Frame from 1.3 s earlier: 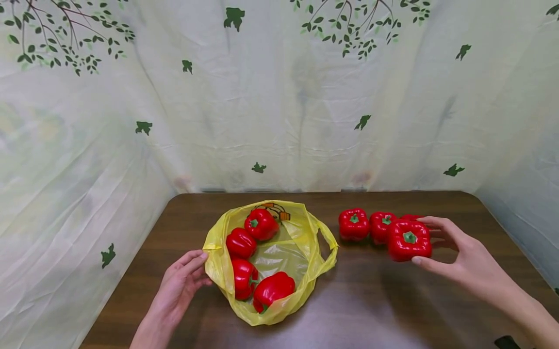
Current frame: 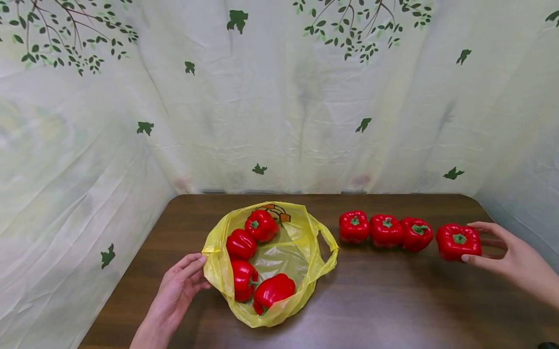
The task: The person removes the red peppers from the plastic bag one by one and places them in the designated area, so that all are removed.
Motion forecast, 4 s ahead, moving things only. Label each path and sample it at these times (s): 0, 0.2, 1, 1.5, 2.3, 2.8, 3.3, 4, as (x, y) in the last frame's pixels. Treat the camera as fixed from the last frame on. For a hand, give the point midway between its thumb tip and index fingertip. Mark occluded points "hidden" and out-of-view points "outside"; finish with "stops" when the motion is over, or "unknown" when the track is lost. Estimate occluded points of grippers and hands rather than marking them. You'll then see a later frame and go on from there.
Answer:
red bell pepper: (458, 242) (464, 243) (452, 233) (448, 232) stops
right hand: (455, 240) (461, 240) (450, 229) (443, 228) (444, 211) (414, 217) (370, 229) (317, 245)

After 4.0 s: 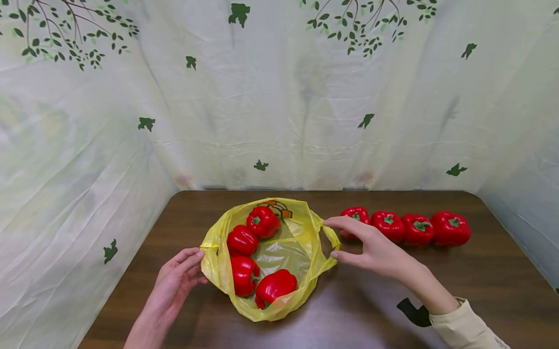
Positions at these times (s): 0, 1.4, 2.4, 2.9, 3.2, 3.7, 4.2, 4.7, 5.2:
red bell pepper: (276, 287) (279, 293) (288, 276) (307, 258) (322, 250) (341, 246) (357, 250) stops
left hand: (196, 252) (198, 251) (207, 234) (202, 235) (201, 237) (204, 242) (198, 242) stops
right hand: (319, 241) (271, 293) (283, 276) (305, 259) (319, 253) (337, 248) (351, 254) stops

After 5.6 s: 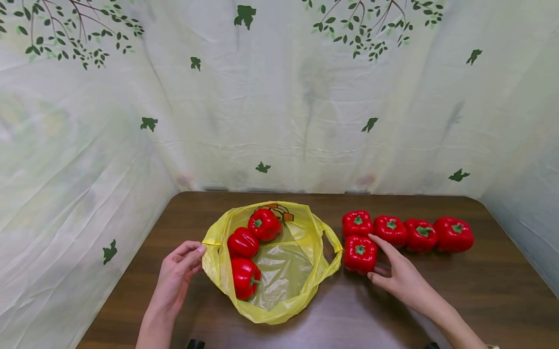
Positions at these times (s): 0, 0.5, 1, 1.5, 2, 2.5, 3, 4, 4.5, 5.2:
red bell pepper: (245, 277) (245, 277) (245, 277) (245, 277) (245, 277) (245, 277) (246, 276) (263, 261) (288, 259) (326, 254)
right hand: (359, 255) (361, 251) (320, 257) (277, 270) (248, 273) (234, 273) (233, 275) (260, 259) (282, 259) (314, 253)

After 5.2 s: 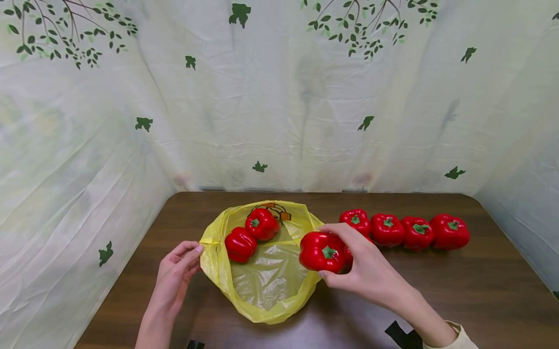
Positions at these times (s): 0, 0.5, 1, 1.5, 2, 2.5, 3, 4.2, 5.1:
red bell pepper: (323, 253) (358, 247) (393, 245) (404, 255) (396, 257) (393, 255) stops
right hand: (312, 252) (347, 247) (386, 242) (396, 251) (389, 254) (389, 252) (395, 247) (308, 235) (264, 220)

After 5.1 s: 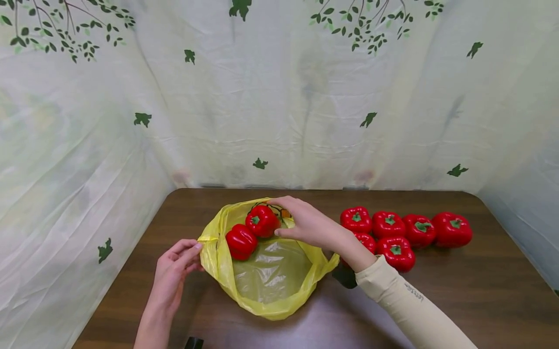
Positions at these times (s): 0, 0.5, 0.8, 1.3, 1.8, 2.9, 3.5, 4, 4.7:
red bell pepper: (262, 221) (260, 221) (259, 222) (262, 226) (264, 232) (279, 238) (302, 245) (344, 236) (414, 236)
right hand: (264, 218) (250, 218) (250, 221) (254, 224) (255, 230) (272, 234) (296, 240) (340, 235) (409, 236)

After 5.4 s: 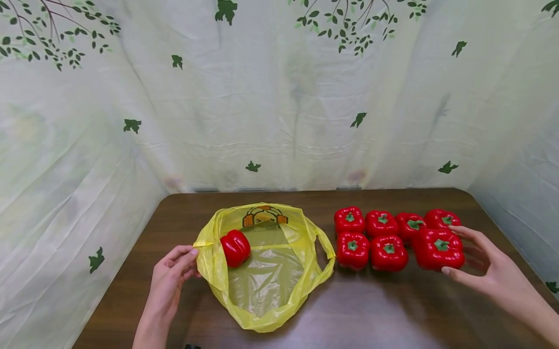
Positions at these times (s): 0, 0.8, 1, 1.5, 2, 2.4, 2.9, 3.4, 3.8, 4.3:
red bell pepper: (438, 249) (429, 257) (427, 255) (423, 253) stops
right hand: (436, 246) (426, 256) (425, 253) (422, 252) (425, 249) (421, 245) (379, 248) (328, 253) (297, 256) (270, 250)

